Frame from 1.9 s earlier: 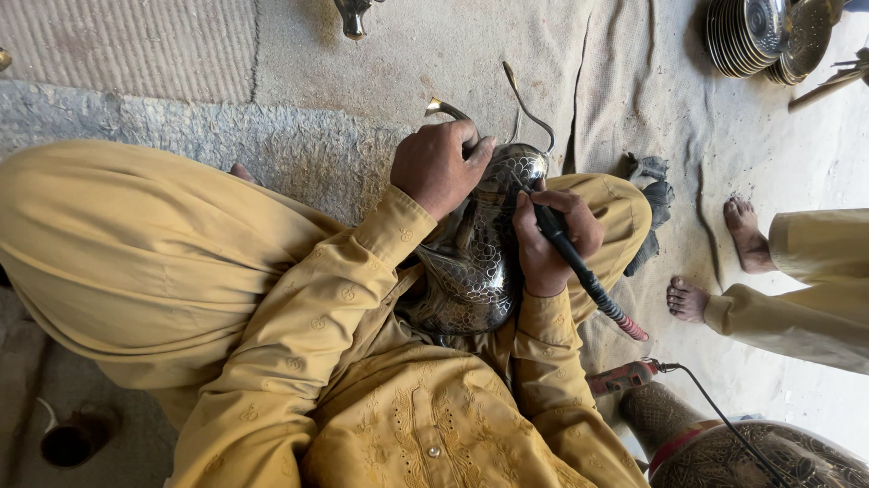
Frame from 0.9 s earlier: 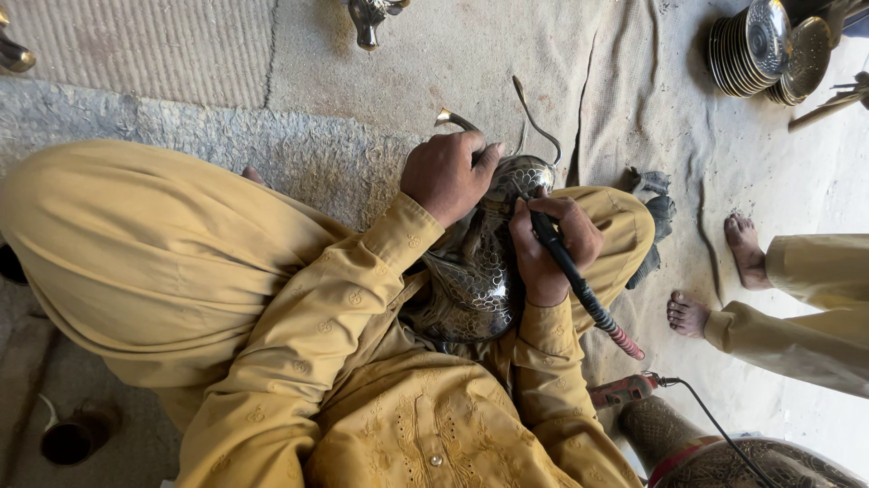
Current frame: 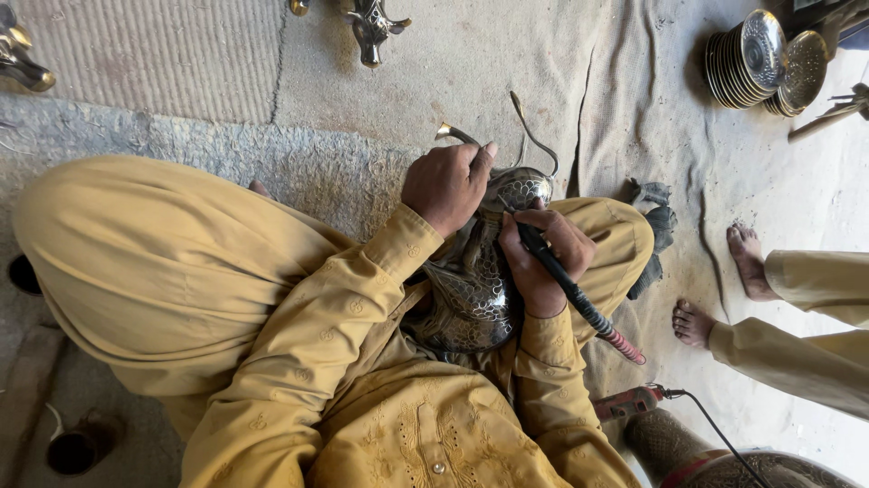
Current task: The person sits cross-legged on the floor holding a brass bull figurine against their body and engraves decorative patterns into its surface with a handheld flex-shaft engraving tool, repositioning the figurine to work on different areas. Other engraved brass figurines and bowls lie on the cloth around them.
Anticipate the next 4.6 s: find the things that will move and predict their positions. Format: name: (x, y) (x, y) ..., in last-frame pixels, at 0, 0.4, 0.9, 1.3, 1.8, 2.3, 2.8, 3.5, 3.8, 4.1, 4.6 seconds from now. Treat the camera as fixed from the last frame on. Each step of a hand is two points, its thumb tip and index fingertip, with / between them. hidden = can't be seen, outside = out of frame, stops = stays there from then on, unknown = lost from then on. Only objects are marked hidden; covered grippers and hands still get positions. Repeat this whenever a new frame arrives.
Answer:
black flex-shaft engraving tool: (549, 262) (544, 260) (549, 265) (544, 263) (554, 273) (556, 277) (563, 277) (564, 272) (569, 274) (574, 276) (581, 279)
right hand: (511, 215)/(523, 217) (501, 215)/(516, 213) (508, 221)/(518, 218) (503, 222)/(514, 222) (510, 228)/(519, 229) (513, 232)/(524, 234) (523, 232)/(533, 236) (520, 232)/(533, 233) (527, 230)/(539, 233) (535, 234)/(543, 239) (541, 234)/(551, 241)

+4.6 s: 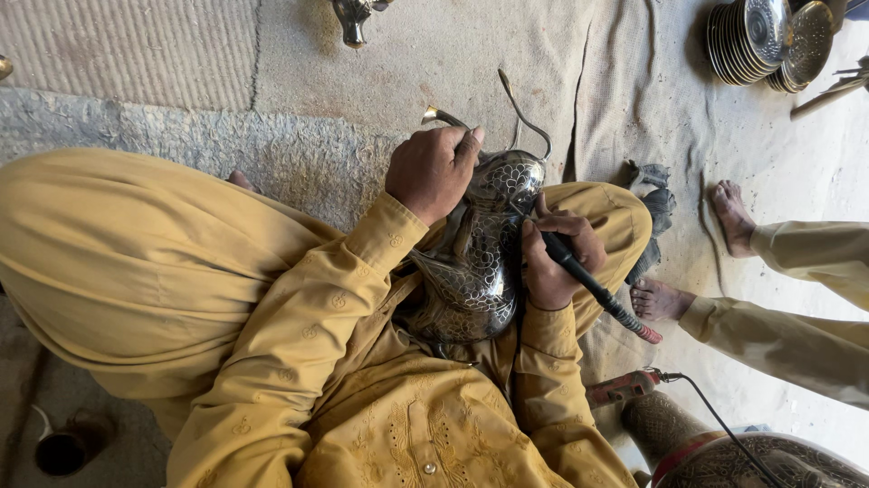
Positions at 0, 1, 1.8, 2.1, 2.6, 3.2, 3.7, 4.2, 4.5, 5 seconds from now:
brass bull figurine, partly engraved: (485, 245) (484, 247) (487, 248) (485, 251) (471, 262) stops
black flex-shaft engraving tool: (574, 268) (567, 259) (576, 260) (584, 268) (545, 279) (544, 274) (544, 268) (545, 270) (540, 262) (546, 270)
left hand: (482, 130)/(469, 166) (483, 131)/(469, 167) (482, 148)/(467, 168) (464, 149)/(464, 165) (472, 141)/(481, 162) (482, 142)/(486, 146) (484, 142)/(488, 147) (487, 144)/(489, 147) stops
right hand: (532, 222)/(542, 229) (526, 212)/(534, 215) (534, 217)/(546, 219) (546, 225)/(559, 231) (503, 226)/(519, 234) (500, 221)/(515, 230) (504, 215)/(518, 219) (501, 216)/(514, 222) (497, 213)/(511, 213) (499, 219)/(512, 221)

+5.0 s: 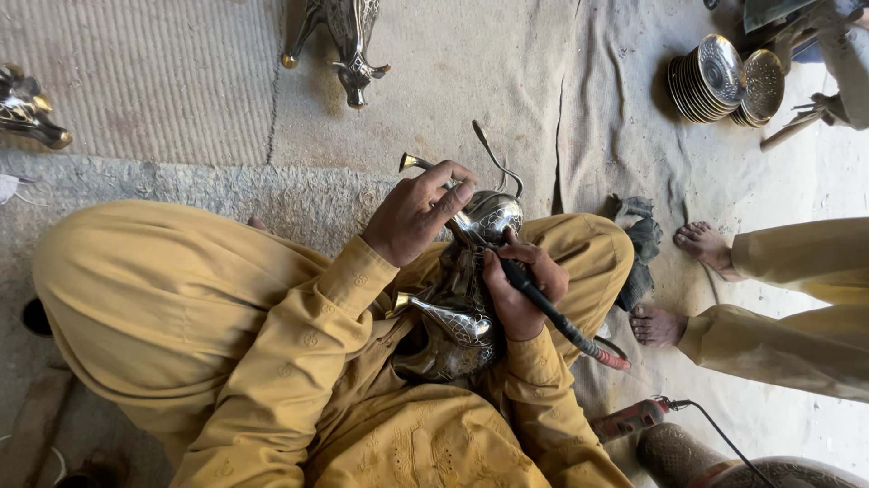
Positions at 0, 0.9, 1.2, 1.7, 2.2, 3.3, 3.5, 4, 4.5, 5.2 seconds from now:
brass bull figurine, partly engraved: (466, 286) (467, 284) (473, 283) (469, 283) (476, 275) (469, 257) (469, 256) (492, 260) (472, 249) (495, 173)
black flex-shaft engraving tool: (532, 293) (535, 293) (537, 298) (539, 299) (607, 308) (640, 305) (640, 305) (641, 308) (654, 347) (645, 306)
left hand: (470, 188)/(474, 186) (474, 193)/(474, 189) (475, 195)/(478, 188) (474, 194)/(475, 188) (470, 182)/(469, 182) (465, 178)/(458, 170) (423, 171)/(429, 163) (483, 356)/(449, 266) (453, 323)/(425, 243) (446, 252)/(429, 139)
right hand: (488, 249)/(499, 250) (494, 250)/(505, 256) (494, 257)/(505, 261) (498, 258)/(508, 266) (578, 254)/(588, 262) (610, 253)/(621, 261) (611, 251)/(620, 259) (609, 256)/(620, 262) (618, 291)/(634, 299) (617, 252)/(625, 257)

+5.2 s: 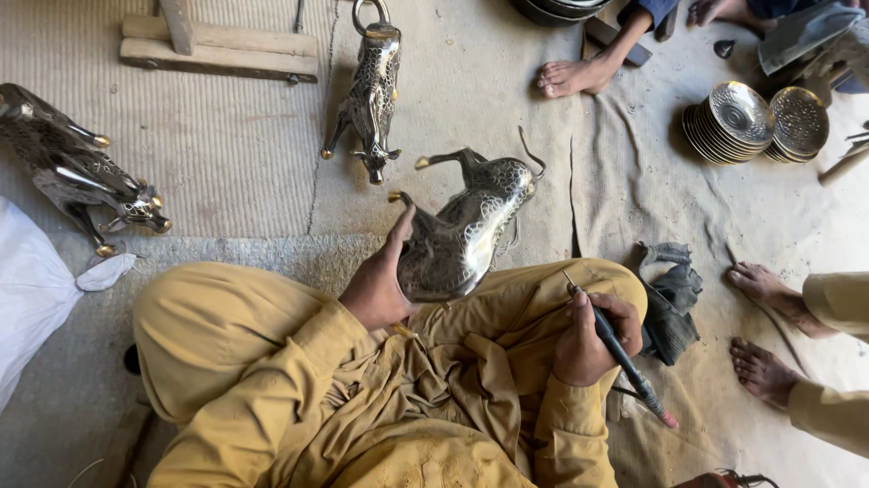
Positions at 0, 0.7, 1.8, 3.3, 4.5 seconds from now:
brass bull figurine, partly engraved: (466, 230) (432, 217) (432, 195) (418, 219) (443, 331)
black flex-shaft engraving tool: (616, 347) (615, 355) (588, 329) (608, 358) (599, 368)
left hand: (433, 300)/(403, 207) (423, 280)/(368, 227) (467, 169)/(435, 116) (315, 133)/(352, 151) (389, 335)/(368, 322)
right hand: (585, 295)/(593, 299) (582, 302)/(591, 310) (560, 254)/(570, 259) (574, 312)/(583, 315) (551, 328)/(566, 328)

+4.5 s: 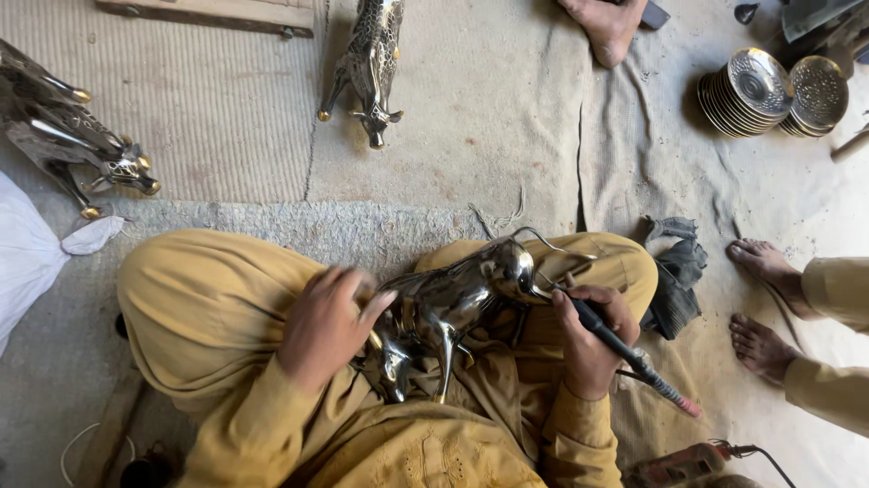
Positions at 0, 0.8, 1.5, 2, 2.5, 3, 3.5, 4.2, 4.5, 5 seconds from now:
brass bull figurine, partly engraved: (448, 298) (465, 232) (454, 216) (445, 211) (329, 278) (397, 270) (468, 231) (455, 224) stops
black flex-shaft engraving tool: (608, 336) (592, 335) (556, 340) (554, 384) (676, 432) (641, 409) (588, 351) (571, 307) stops
left hand: (392, 301)/(370, 288) (393, 240)/(380, 232) (378, 173)/(333, 133) (356, 148)/(296, 123) (307, 151)/(287, 97) (352, 142)/(348, 109) (405, 172)/(361, 137) stops
right hand: (560, 296)/(575, 296) (544, 316)/(558, 316) (502, 325)/(518, 325) (502, 370)/(516, 363) (649, 431)/(665, 416) (610, 394)/(626, 385) (542, 304)/(564, 305) (529, 257)/(547, 261) (528, 256)/(545, 260) (520, 267)/(535, 267)

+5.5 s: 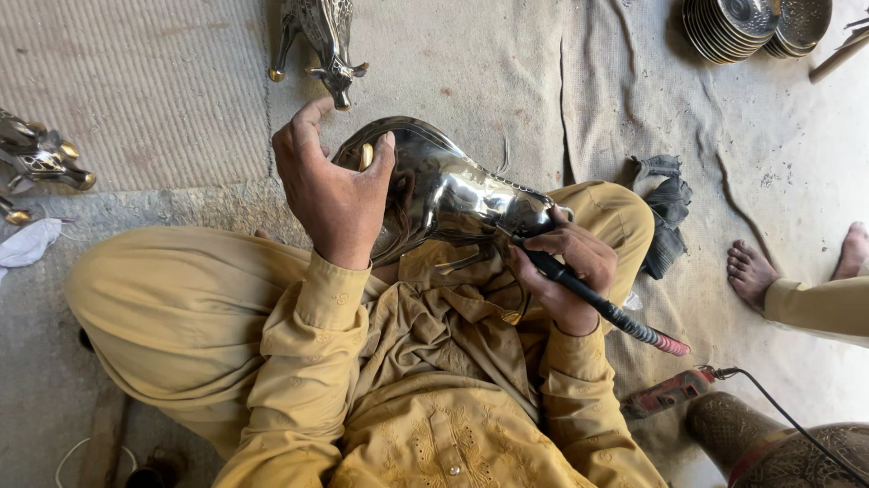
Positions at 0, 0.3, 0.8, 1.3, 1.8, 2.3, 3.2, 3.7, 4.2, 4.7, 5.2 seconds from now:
black flex-shaft engraving tool: (572, 282) (569, 290) (590, 264) (597, 270) (595, 283) (579, 298) (583, 273) (580, 279) (571, 287) (588, 267) (590, 270)
right hand: (517, 245)/(531, 245) (516, 251)/(527, 252) (536, 219)/(552, 217) (544, 222)/(557, 224) (541, 241)/(553, 246) (526, 258)/(536, 263) (532, 228)/(545, 226) (527, 239)/(538, 237) (516, 251)/(525, 252) (534, 222)/(549, 220) (542, 227)/(552, 227)

